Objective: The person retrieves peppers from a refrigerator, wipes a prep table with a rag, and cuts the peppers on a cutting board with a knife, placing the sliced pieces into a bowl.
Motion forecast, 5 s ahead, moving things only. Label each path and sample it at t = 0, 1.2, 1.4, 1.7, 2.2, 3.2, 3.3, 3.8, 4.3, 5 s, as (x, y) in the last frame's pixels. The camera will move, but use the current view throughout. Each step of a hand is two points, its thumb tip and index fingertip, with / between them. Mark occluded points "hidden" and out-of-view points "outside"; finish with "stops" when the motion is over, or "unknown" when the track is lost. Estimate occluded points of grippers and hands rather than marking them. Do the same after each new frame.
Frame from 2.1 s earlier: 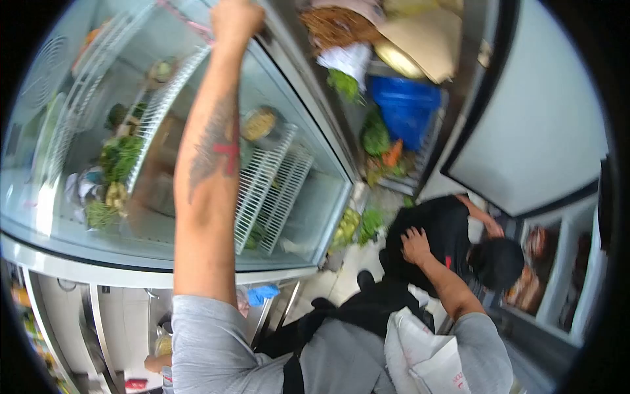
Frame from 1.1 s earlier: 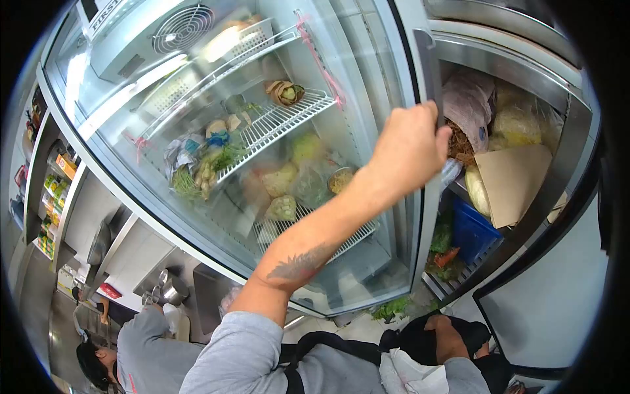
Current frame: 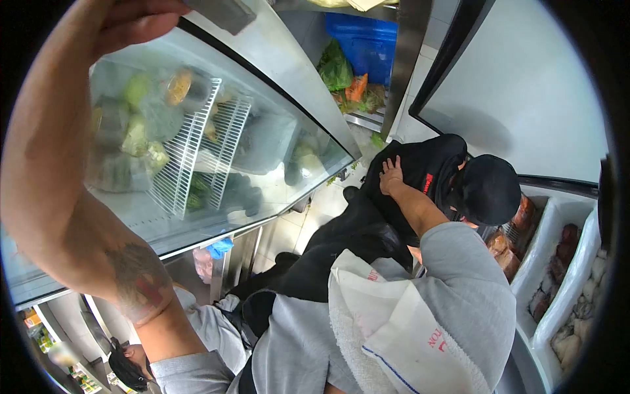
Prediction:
glass refrigerator door: (187, 148) (24, 127) (33, 118) (28, 117) (35, 119) (40, 124) (40, 128) (44, 124) (43, 125) (51, 101)

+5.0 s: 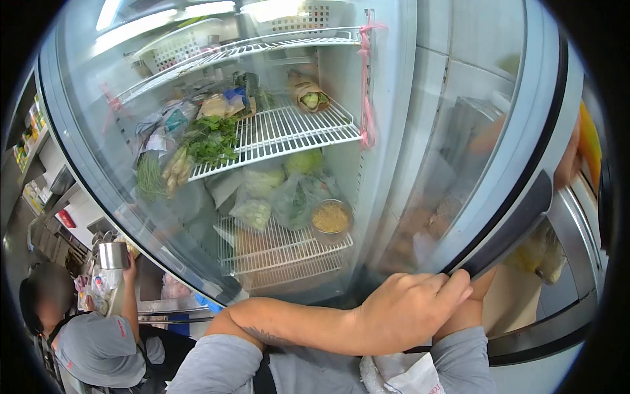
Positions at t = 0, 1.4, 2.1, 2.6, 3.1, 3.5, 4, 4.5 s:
pair of orange-red peppers: (589, 143) outside outside outside outside outside outside hidden

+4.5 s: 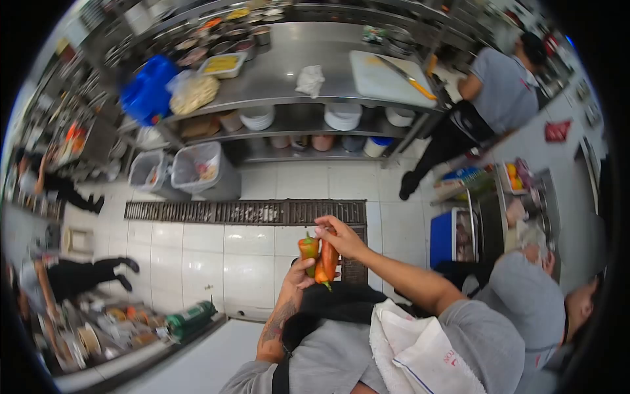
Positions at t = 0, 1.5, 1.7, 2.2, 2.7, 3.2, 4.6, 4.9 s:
pair of orange-red peppers: (327, 262) (323, 65) (318, 55) (335, 53) (332, 57) stops
green-orange pepper: (308, 252) (313, 53) (311, 44) (345, 58) stops
white rag: (310, 81) (310, 81) (310, 81) (310, 81) (311, 81) (364, 55) (439, 117) (388, 76)
yellow-handled knife: (406, 76) (406, 76) (406, 76) (406, 76) (406, 76) (406, 76) (452, 99) (434, 91)
left hand: (315, 259)/(327, 242) (310, 42)/(323, 45) (308, 28)/(322, 36) (348, 57)/(343, 44) (316, 86)/(317, 77) (370, 50)/(369, 46) (432, 110)/(435, 111) (382, 70)/(384, 66)
right hand: (320, 227)/(321, 220) (520, 200)/(509, 209) (517, 192)/(506, 201) (505, 172)/(494, 181) (436, 194)/(424, 204) (420, 89)/(426, 87) (451, 105)/(445, 111) (439, 94)/(432, 100)

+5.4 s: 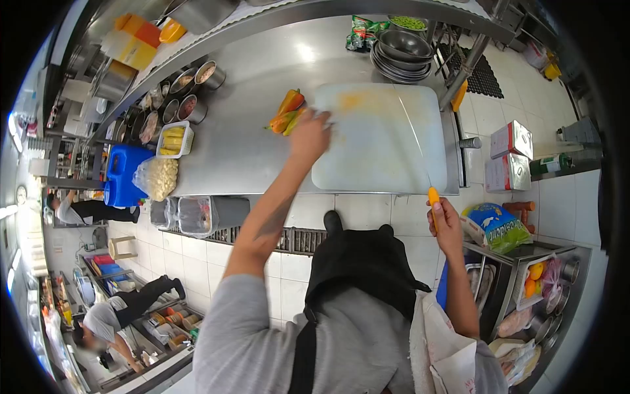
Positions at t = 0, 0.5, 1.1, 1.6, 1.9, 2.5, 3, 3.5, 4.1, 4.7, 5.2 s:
green-orange pepper: (293, 124) (293, 124) (293, 124) (304, 116) (357, 140) (364, 151) (364, 152) (358, 147) (352, 145) (346, 142) (341, 141)
white rag: (321, 120) (271, 211) (256, 148) (240, 150) stops
yellow-handled knife: (423, 163) (357, 157) (342, 197) (416, 170) (402, 169) (392, 180) (385, 164) (385, 174) (385, 172) (380, 166) (419, 177)
left hand: (328, 127)/(328, 111) (251, 201)/(261, 194) (241, 146)/(248, 149) (303, 120)/(304, 108) (356, 148)/(363, 128) (363, 158)/(369, 141) (364, 160)/(372, 144) (358, 157)/(363, 139) (352, 151)/(358, 140) (347, 147)/(351, 132) (389, 155)/(395, 141)
right hand: (435, 202)/(427, 206) (384, 212)/(388, 199) (376, 241)/(379, 219) (426, 204)/(434, 193) (400, 196)/(411, 197) (403, 222)/(413, 216) (394, 193)/(402, 185) (392, 200)/(400, 195) (397, 206)/(403, 201) (389, 193)/(393, 193) (420, 198)/(422, 205)

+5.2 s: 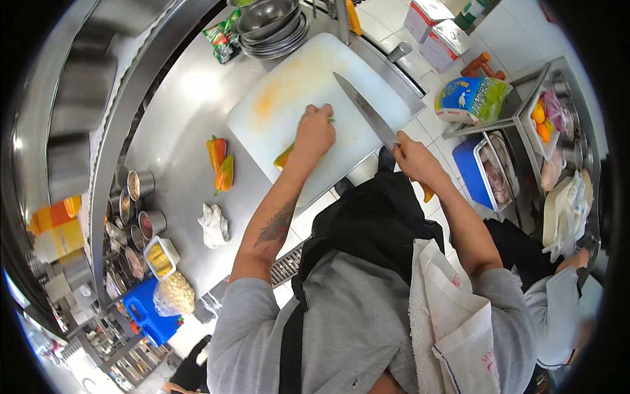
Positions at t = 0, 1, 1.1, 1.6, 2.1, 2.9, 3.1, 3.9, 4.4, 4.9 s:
yellow-handled knife: (378, 124) (377, 153) (379, 158) (369, 154) (378, 165) (374, 175) (366, 167) (364, 173) (377, 120) (377, 129)
cut pepper top pieces: (329, 119) (330, 133) (332, 138) (332, 146) (335, 149) (333, 153) (332, 152) (335, 139) stops
pepper stem core: hidden hidden hidden hidden hidden hidden hidden (323, 155) (285, 97) hidden
left hand: (335, 126)/(330, 109) (326, 136)/(325, 130) (326, 139)/(326, 135) (326, 144)/(326, 140) (329, 157)/(335, 150) (327, 161)/(328, 155) (328, 160)/(327, 154) (330, 157)/(328, 150) (295, 101)/(290, 93) unknown
right hand: (395, 145)/(401, 148) (415, 184)/(413, 172) (421, 191)/(417, 179) (404, 181)/(406, 175) (410, 194)/(416, 188) (412, 204)/(410, 194) (395, 187)/(399, 181) (393, 202)/(397, 196) (396, 141)/(401, 137) (396, 144)/(396, 144)

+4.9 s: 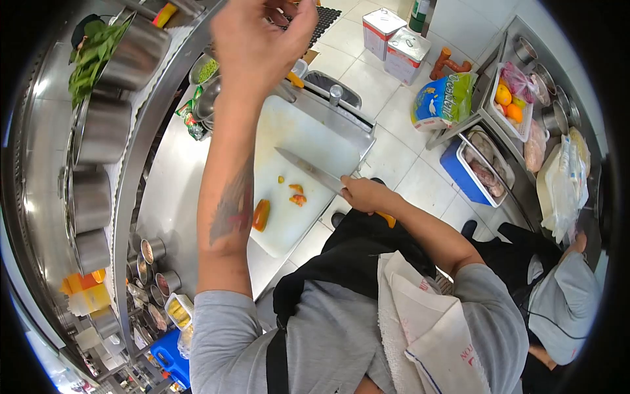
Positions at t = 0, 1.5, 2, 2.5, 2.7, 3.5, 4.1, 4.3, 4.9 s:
yellow-handled knife: (325, 179) (358, 160) (359, 161) (348, 161) (344, 164) (355, 168) (368, 160) (347, 182) (350, 168)
steel bowl: (211, 100) (216, 90) (266, 118) (271, 130) stops
cut pepper top pieces: (296, 195) (296, 195) (296, 195) (296, 195) (296, 195) (307, 174) (295, 196) (300, 189) (273, 145)
left hand: (313, 0)/outside (187, 107)/(191, 107) (285, 141)/(277, 132) (299, 200)/(276, 176) (283, 188)/(274, 173) (306, 179)/(305, 175) (309, 206)/(285, 198) (314, 189)/(289, 180) (271, 143)/(262, 139)
right hand: (344, 189)/(348, 187) (380, 168)/(380, 163) (385, 166)/(389, 162) (372, 165)/(380, 165) (368, 168)/(376, 165) (392, 170)/(386, 160) (397, 167)/(398, 163) (371, 185)/(372, 186) (374, 174)/(377, 174)

